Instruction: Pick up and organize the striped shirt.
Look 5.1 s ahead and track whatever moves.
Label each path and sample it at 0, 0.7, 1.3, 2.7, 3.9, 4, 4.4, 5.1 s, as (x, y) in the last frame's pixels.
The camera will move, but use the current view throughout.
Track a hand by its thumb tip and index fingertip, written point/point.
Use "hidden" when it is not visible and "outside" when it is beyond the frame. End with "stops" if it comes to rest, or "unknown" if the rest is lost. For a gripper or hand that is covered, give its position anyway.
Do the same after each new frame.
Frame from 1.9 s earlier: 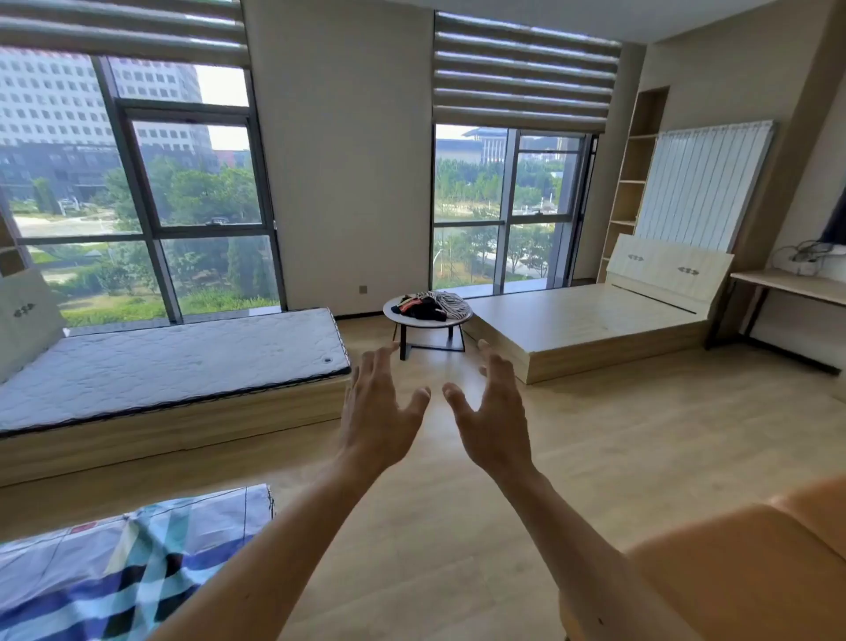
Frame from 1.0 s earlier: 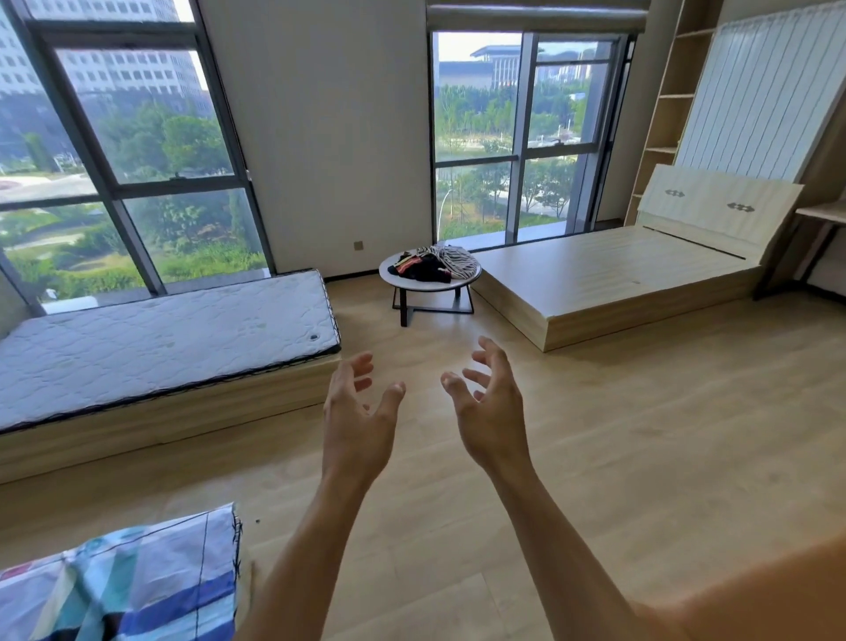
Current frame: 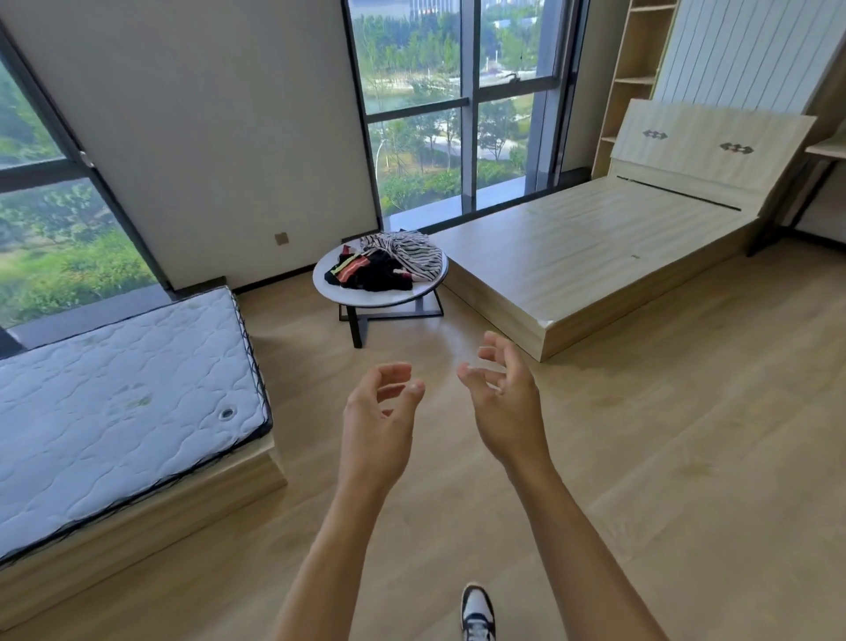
black-and-white striped shirt: (410, 254) (410, 254) (410, 254) (408, 252) (460, 127) (467, 118) (497, 89) (545, 58)
left hand: (419, 366)/(417, 357) (441, 206)/(442, 205) (452, 173)/(452, 173) (410, 246)/(405, 253) (454, 122)/(454, 119) (462, 102)/(464, 104) (513, 28)/(514, 34) (548, 1)/(542, 6)
right hand: (463, 352)/(482, 322) (459, 204)/(466, 195) (461, 168)/(465, 165) (412, 197)/(413, 198) (458, 79)/(460, 83) (472, 69)/(481, 68) (497, 55)/(510, 48) outside

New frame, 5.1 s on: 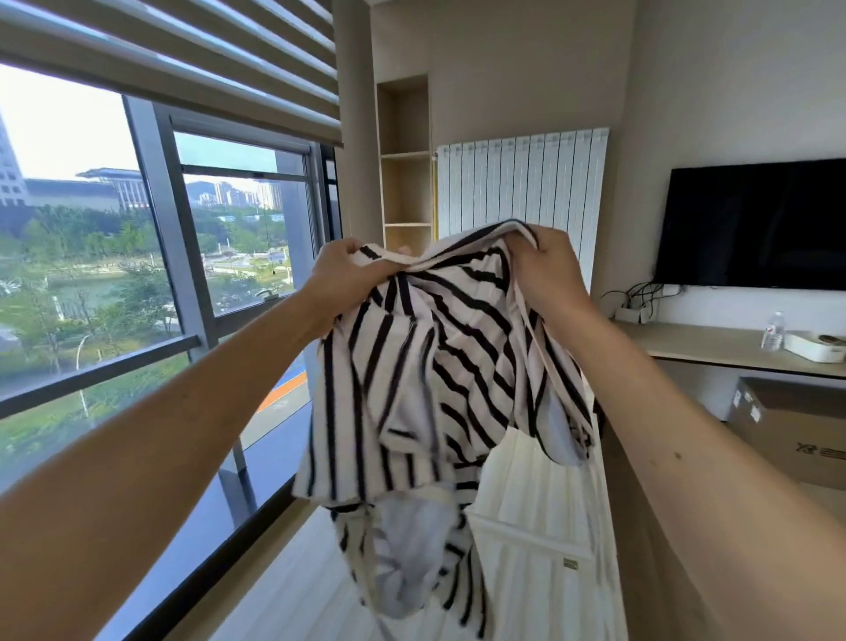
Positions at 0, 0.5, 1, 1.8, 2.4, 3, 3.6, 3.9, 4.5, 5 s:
black-and-white striped shirt: (430, 390) (422, 367) (384, 404) (420, 398) (413, 413) (415, 399) (408, 393) (407, 387) (442, 391) (378, 393)
left hand: (409, 250)/(384, 259) (368, 246)/(365, 268) (433, 260)/(433, 262) (445, 340)/(438, 307) (445, 342)/(442, 306) (392, 278)/(397, 292) (403, 275)/(396, 275) (392, 279)/(382, 293) (361, 264)/(369, 270) (446, 241)/(424, 262)
right hand: (508, 233)/(492, 254) (505, 203)/(506, 210) (424, 304)/(431, 299) (460, 269)/(466, 285) (425, 315)/(431, 315) (455, 257)/(452, 267) (485, 251)/(480, 261) (507, 232)/(489, 241) (553, 236)/(532, 238) (418, 333)/(414, 326)

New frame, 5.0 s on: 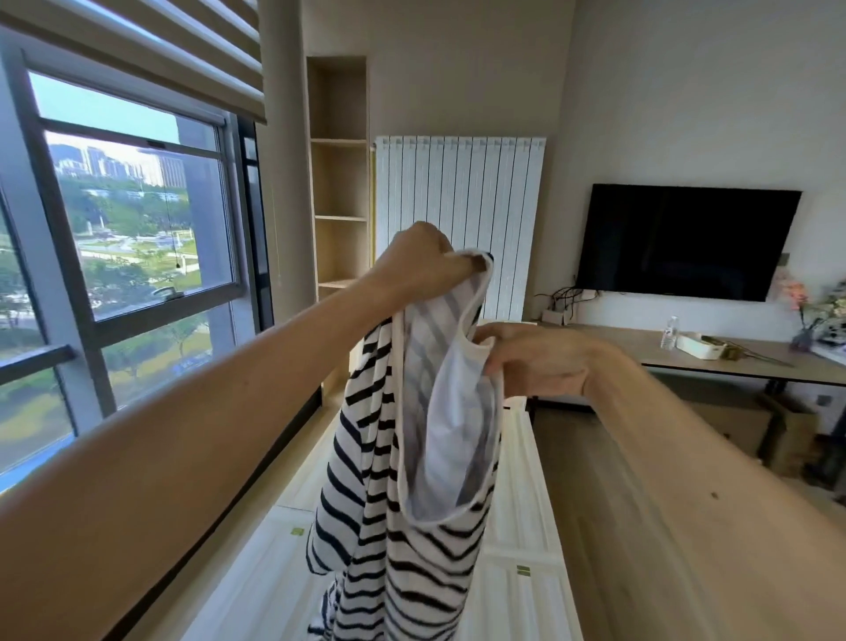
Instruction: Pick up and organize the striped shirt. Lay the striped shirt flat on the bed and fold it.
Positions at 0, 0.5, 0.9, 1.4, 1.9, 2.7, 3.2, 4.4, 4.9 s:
black-and-white striped shirt: (412, 469) (415, 488) (420, 472) (422, 460) (409, 459) (442, 574) (403, 626) outside outside
left hand: (480, 257)/(448, 281) (366, 314)/(376, 306) (280, 284)/(303, 287) (330, 289)/(327, 296) (265, 240)/(279, 258) unknown
right hand: (464, 382)/(443, 368) (496, 302)/(470, 300) (547, 337)/(541, 336) (571, 271)/(568, 289) (588, 293)/(587, 291) (629, 476)/(615, 456) (513, 471)/(498, 464) outside outside

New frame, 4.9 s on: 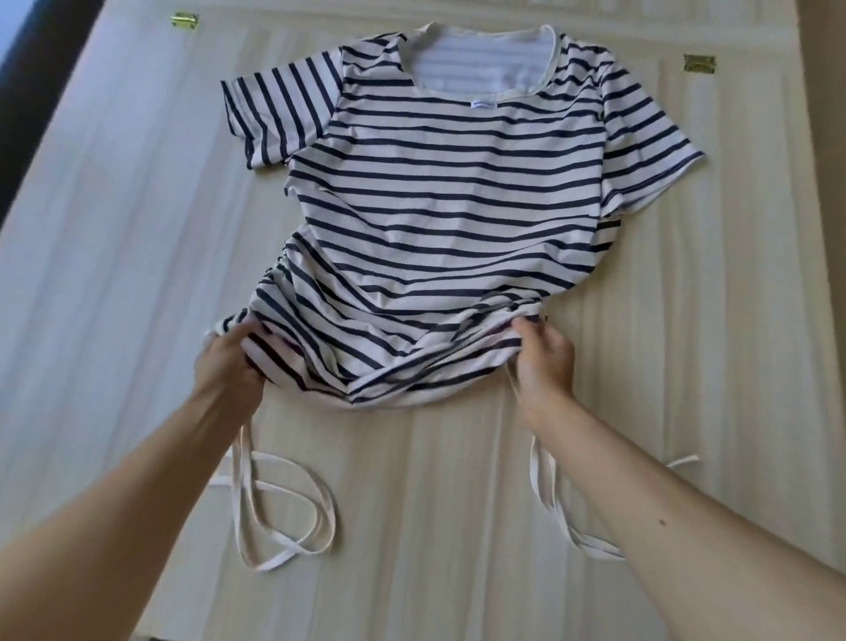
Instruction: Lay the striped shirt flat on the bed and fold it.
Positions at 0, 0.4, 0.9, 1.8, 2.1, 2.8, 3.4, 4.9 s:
black-and-white striped shirt: (443, 231) (446, 240) (463, 315) (447, 289) (455, 277) (448, 279) (466, 287) (470, 288)
left hand: (259, 325)/(252, 321) (220, 386)/(188, 353) (232, 495)/(194, 466) (481, 318)/(446, 269) (481, 321)/(446, 272) (481, 319)/(447, 267) (314, 197)/(273, 189) (436, 147)/(409, 76)
right hand: (520, 319)/(516, 327) (576, 384)/(605, 369) (597, 479)/(621, 448) (688, 169)/(717, 169) (762, 80)/(774, 82) (564, 195)/(579, 153) (464, 266)/(478, 224) (539, 147)/(566, 64)

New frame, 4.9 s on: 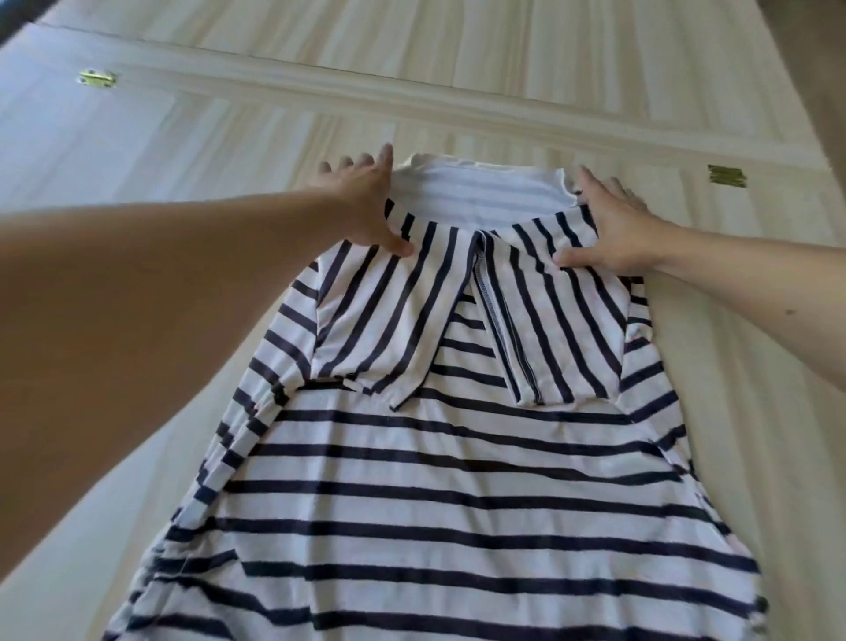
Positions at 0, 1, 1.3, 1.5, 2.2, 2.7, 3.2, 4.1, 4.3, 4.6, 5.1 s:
black-and-white striped shirt: (456, 443) outside outside outside outside outside outside outside outside outside outside
left hand: (413, 253)/(381, 163) outside outside outside outside outside outside outside outside outside outside
right hand: (547, 258)/(578, 164) outside outside outside/(685, 596) outside outside outside outside outside outside unknown

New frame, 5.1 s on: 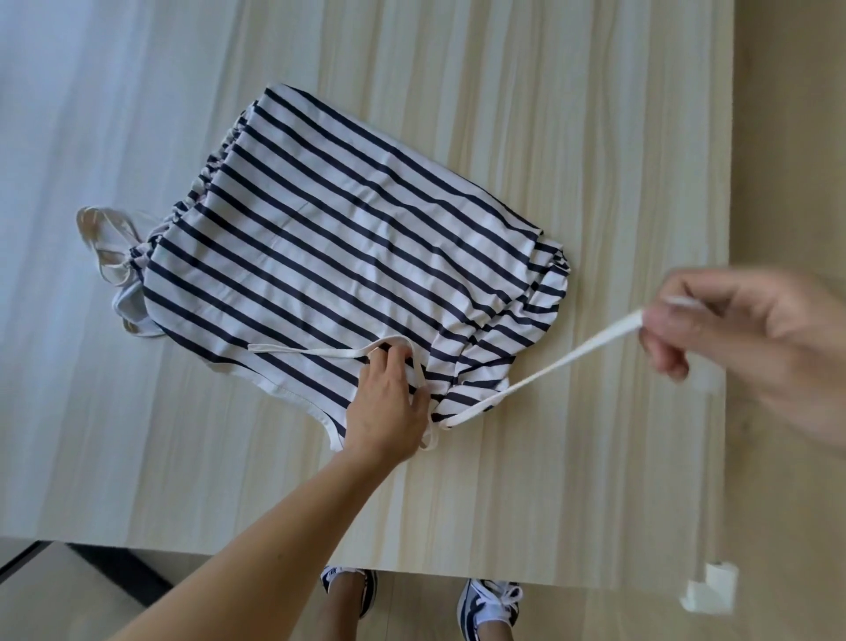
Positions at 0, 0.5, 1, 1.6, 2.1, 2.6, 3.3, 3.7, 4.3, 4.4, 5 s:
black-and-white striped shirt: (346, 271) (343, 278) (410, 338) (400, 346) (341, 344) (320, 346) (407, 351) (382, 358) (421, 354) (414, 356) (382, 341)
left hand: (425, 379)/(412, 352) (310, 365)/(301, 334) (370, 454)/(362, 404) (207, 471)/(212, 436) outside (179, 355)/(219, 326) (82, 381)/(120, 412) (73, 248)/(77, 280) (396, 386)/(375, 321) (412, 401)/(396, 336) (424, 396)/(429, 357)
right hand: (622, 289)/(632, 341) (374, 356)/(389, 302) (517, 469)/(468, 374) (248, 445)/(204, 389) (270, 448)/(231, 385) (313, 333)/(293, 351) (405, 366)/(424, 324) (402, 356)/(403, 365) (546, 365)/(634, 340) (529, 359)/(618, 333) (461, 320)/(515, 204)

